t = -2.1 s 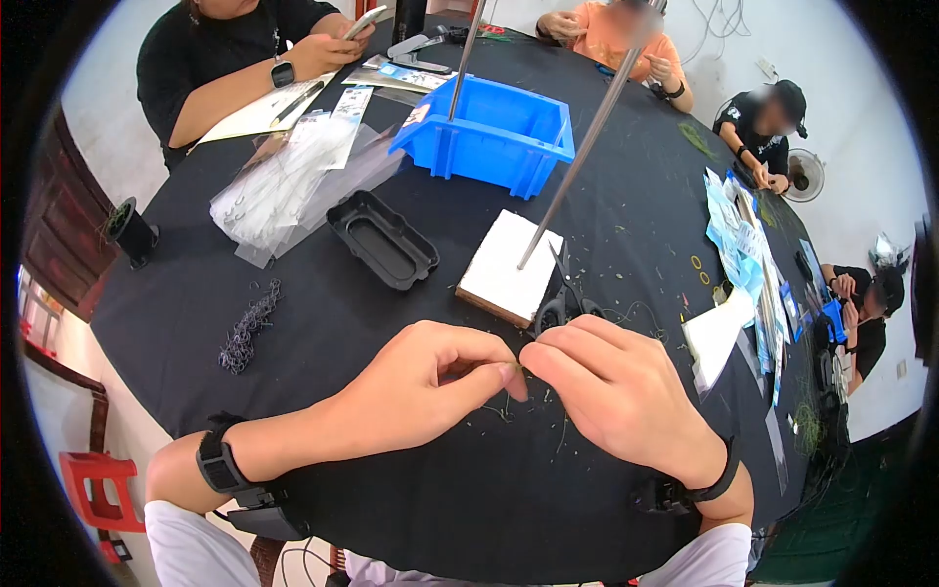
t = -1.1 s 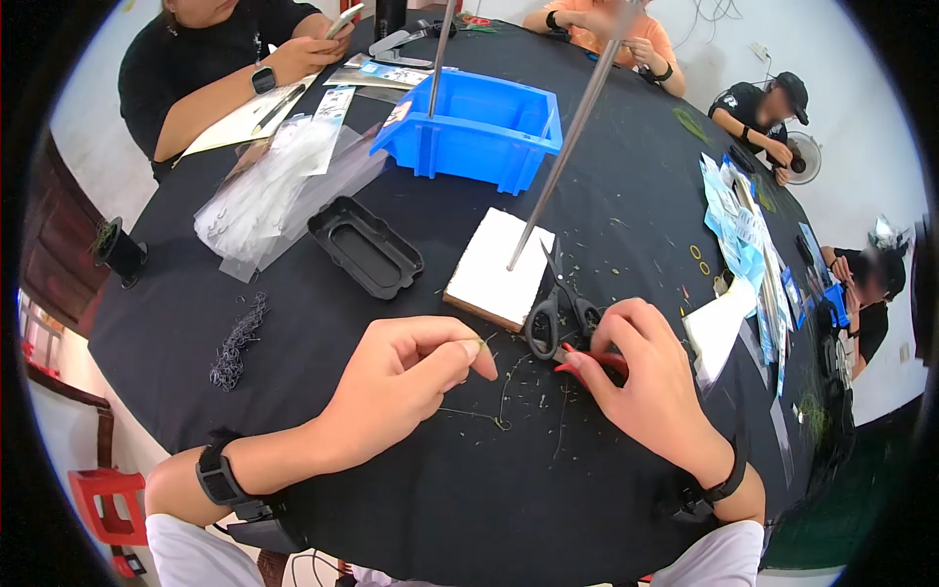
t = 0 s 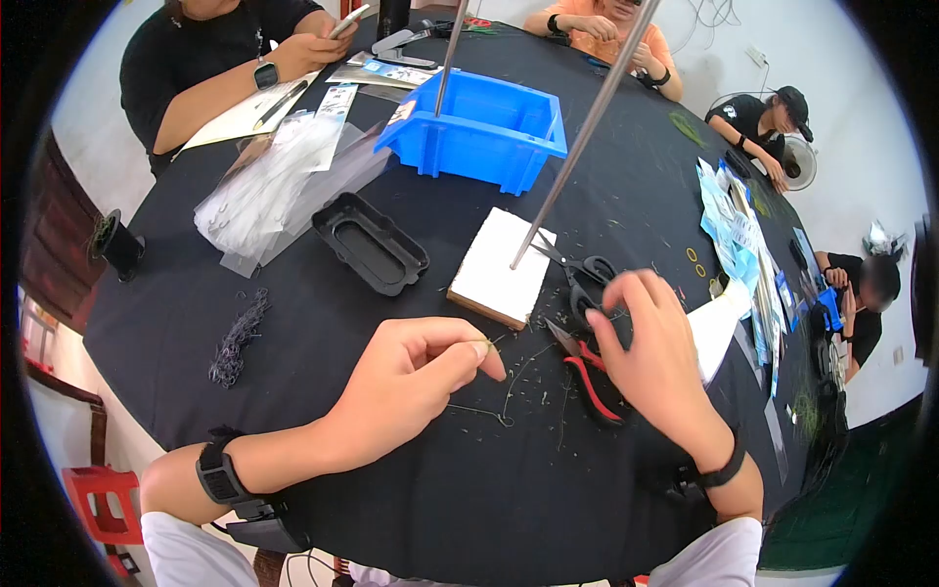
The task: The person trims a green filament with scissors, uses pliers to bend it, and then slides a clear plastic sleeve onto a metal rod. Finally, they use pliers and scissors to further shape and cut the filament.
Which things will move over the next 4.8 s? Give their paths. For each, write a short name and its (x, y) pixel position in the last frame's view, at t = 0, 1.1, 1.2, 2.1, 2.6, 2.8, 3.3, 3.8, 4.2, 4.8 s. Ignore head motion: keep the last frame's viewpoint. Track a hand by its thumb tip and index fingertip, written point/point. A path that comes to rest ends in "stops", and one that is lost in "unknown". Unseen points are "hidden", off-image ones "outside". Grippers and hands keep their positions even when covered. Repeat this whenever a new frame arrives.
red and black needle-nose pliers: (584, 364) (569, 358) (566, 358) (554, 363) (550, 357) (548, 355) (552, 356) (538, 369) (545, 370) (553, 354)
thin green filament: (493, 342) (527, 381) (526, 383) (526, 390) (528, 394) (529, 393) (527, 386) (525, 392) (523, 386) (487, 337)
left hand: (484, 346)/(499, 373) (512, 379)/(524, 406) (511, 384)/(522, 406) (505, 397)/(514, 395) (512, 413)/(513, 409) (514, 413)/(513, 407) (507, 409)/(508, 400) (504, 410)/(514, 402) (501, 398)/(512, 394) (470, 353)/(475, 356)
right hand: (599, 317)/(621, 305) (551, 389)/(548, 367) (545, 396)/(544, 373) (548, 399)/(543, 385) (543, 398)/(538, 384) (544, 394)/(542, 381) (551, 390)/(552, 374) (538, 398)/(546, 375) (537, 404)/(551, 380) (555, 394)/(554, 354)

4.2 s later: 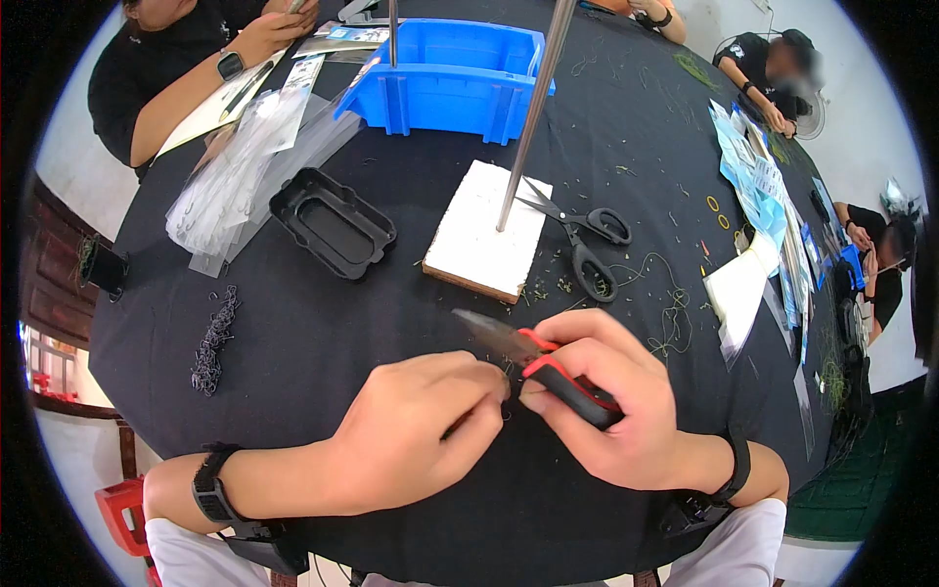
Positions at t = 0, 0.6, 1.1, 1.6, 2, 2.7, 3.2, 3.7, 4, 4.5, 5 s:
red and black needle-nose pliers: (538, 358) (550, 335) (544, 350) (547, 355) (555, 365) (552, 359) (550, 357) (548, 358) (549, 354) (541, 354) (544, 366)
thin green filament: (512, 380) (460, 323) (464, 319) (468, 321) (476, 326) (474, 328) (473, 326) (470, 328) (468, 326) (469, 318) (474, 327)
left hand: (486, 394)/(498, 389) (440, 345)/(449, 347) (443, 346)/(454, 345) (444, 349)/(455, 346) (450, 351)/(461, 349) (454, 345)/(461, 356) (455, 342)/(457, 339) (450, 344)/(451, 334) (446, 339)/(448, 336) (451, 321)/(455, 319) (458, 339)/(460, 337)
right hand: (531, 401)/(544, 373) (555, 384)/(550, 337) (551, 389)/(554, 358) (543, 398)/(556, 370) (540, 399)/(566, 376) (545, 390)/(569, 371) (554, 386)/(576, 370) (546, 385)/(570, 368) (548, 386)/(569, 363) (540, 393)/(543, 364) (543, 409)/(548, 389)

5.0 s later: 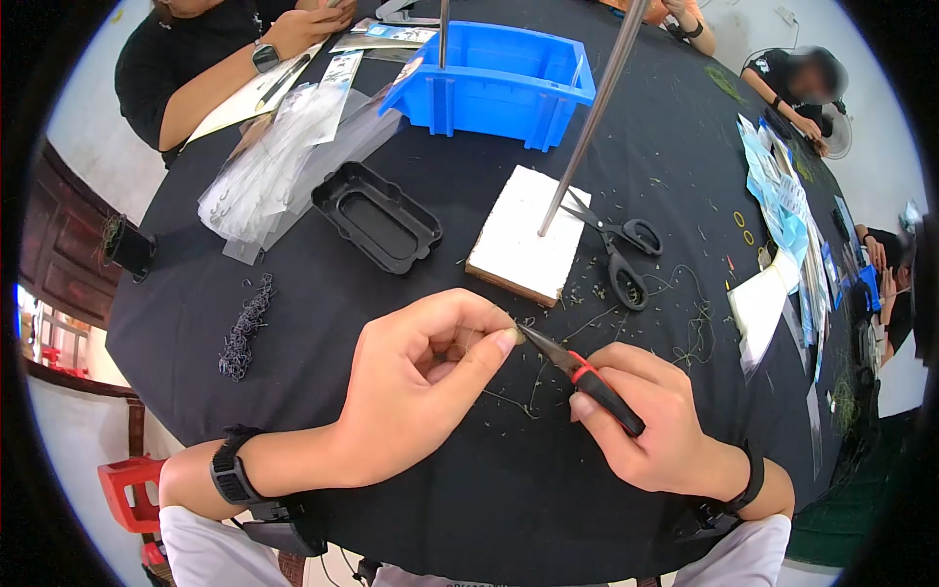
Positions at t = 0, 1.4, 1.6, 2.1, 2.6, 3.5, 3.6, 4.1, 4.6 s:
right hand: (575, 409)/(582, 390) (573, 413)/(577, 399) (572, 414)/(572, 397) (572, 416)/(574, 413) (561, 431)/(580, 406) (580, 410)/(586, 411) (587, 404)/(587, 418) (572, 417)/(581, 399) (564, 418)/(591, 378)

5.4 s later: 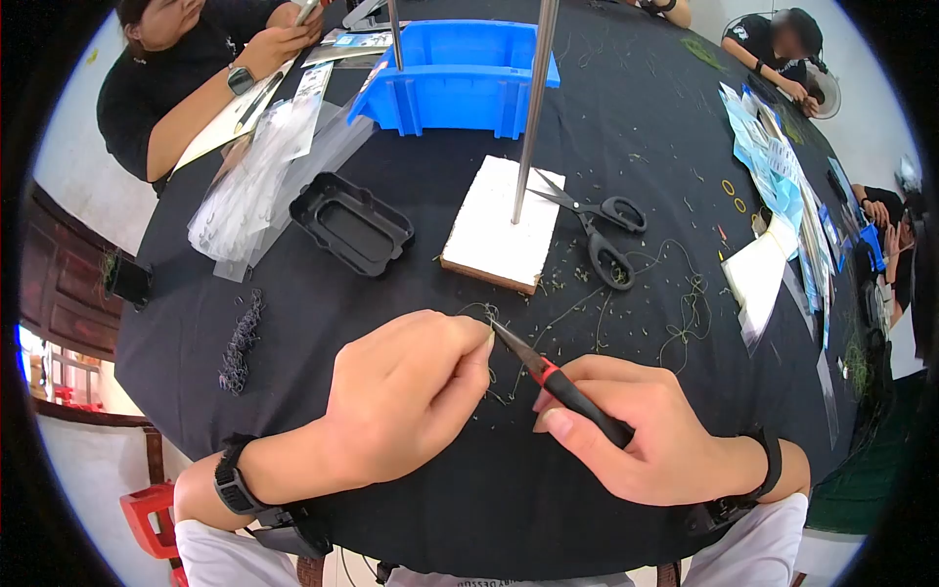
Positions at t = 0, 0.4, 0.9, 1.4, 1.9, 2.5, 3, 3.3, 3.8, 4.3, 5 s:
red and black needle-nose pliers: (547, 373) (561, 389) (554, 380) (563, 367) (575, 363) (567, 372) (560, 370) (560, 369) (580, 374) (573, 357) (560, 351)
thin green filament: (489, 318) (498, 330) (488, 319) (498, 308) (499, 308) (497, 319) (491, 324) (483, 335) (501, 334) (506, 312) (491, 318)
left hand: (468, 352)/(478, 341) (471, 352)/(494, 346) (465, 342)/(466, 336) (462, 321)/(473, 315) (427, 320)/(407, 254) (477, 335)/(479, 324) (483, 331)/(479, 332) (464, 326)/(466, 345) (477, 332)/(470, 360) (456, 286)/(493, 273) (477, 328)/(496, 336)
right hand: (545, 425)/(553, 413) (557, 436)/(566, 436) (552, 422)/(552, 430) (562, 410)/(566, 402) (574, 402)/(579, 398) (566, 410)/(575, 394) (556, 414)/(570, 382) (554, 421)/(565, 382) (569, 412)/(578, 389) (562, 392)/(579, 370) (550, 395)/(571, 363)

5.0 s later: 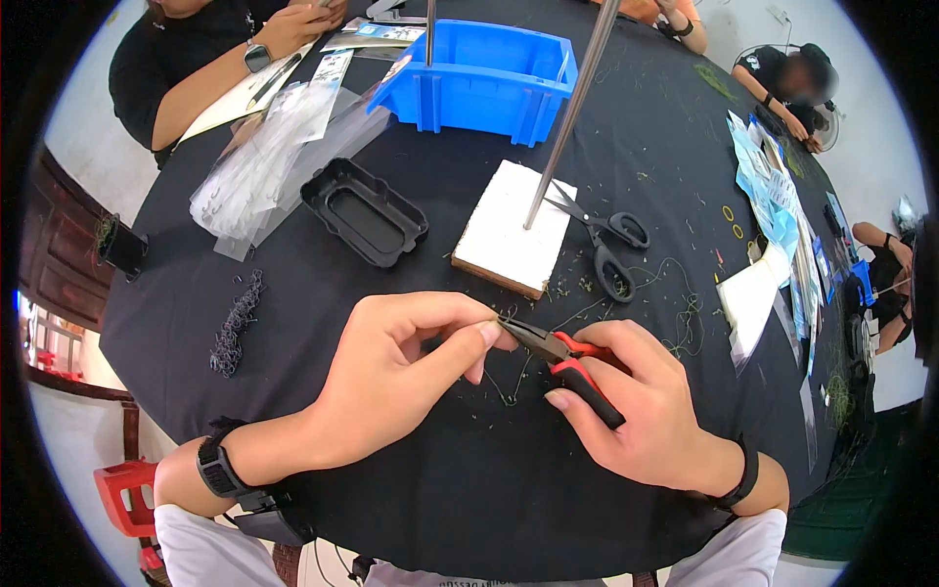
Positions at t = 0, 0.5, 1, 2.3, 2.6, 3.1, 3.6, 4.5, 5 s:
red and black needle-nose pliers: (565, 355) (571, 361) (580, 353) (579, 348) (576, 349) (581, 345) (579, 348) (582, 354) (637, 303)
thin green filament: (502, 318) (505, 322) (502, 317) (506, 311) (506, 314) (507, 308) (506, 310) (508, 321) (510, 353)
left hand: (492, 326)/(506, 336) (490, 329)/(508, 341) (483, 334)/(501, 342) (471, 328)/(486, 321) (475, 329)/(490, 321) (470, 329)/(489, 316) (466, 340)/(488, 314) (469, 342)/(486, 323) (491, 352)/(505, 348)
right hand: (553, 397)/(575, 368) (558, 396)/(578, 373) (567, 392)/(577, 367) (571, 381)/(580, 355) (568, 384)/(580, 357) (585, 374)/(588, 352) (585, 378)/(591, 354) (563, 384)/(577, 375) (602, 338)/(617, 330)

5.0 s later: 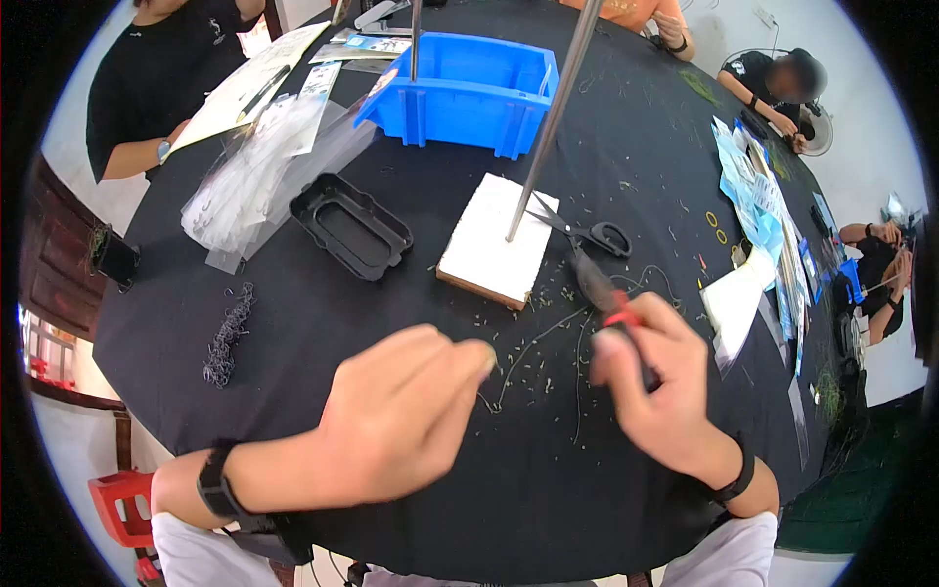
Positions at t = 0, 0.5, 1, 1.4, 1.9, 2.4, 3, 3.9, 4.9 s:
red and black needle-nose pliers: (616, 311) (574, 359) (551, 364) (556, 372) (548, 389) (562, 359) (552, 350) (558, 359) (568, 352)
thin green filament: (491, 362) (522, 384) (525, 392) (525, 389) (518, 383) (510, 378) (483, 329) (489, 335) (490, 331)
left hand: (473, 361)/(486, 358) (497, 389)/(508, 384) (500, 396)/(509, 390) (500, 398)/(506, 386) (493, 403)/(512, 390) (495, 379)/(504, 384) (468, 338)/(485, 339) (475, 350)/(489, 347) (471, 336)/(473, 333)
right hand: (582, 346)/(597, 338) (531, 408)/(555, 375) (538, 402)/(541, 380) (543, 405)/(557, 382) (553, 407)/(565, 387) (551, 394)/(563, 365) (549, 388)/(561, 353) (545, 390)/(579, 380) (557, 380)/(560, 374)

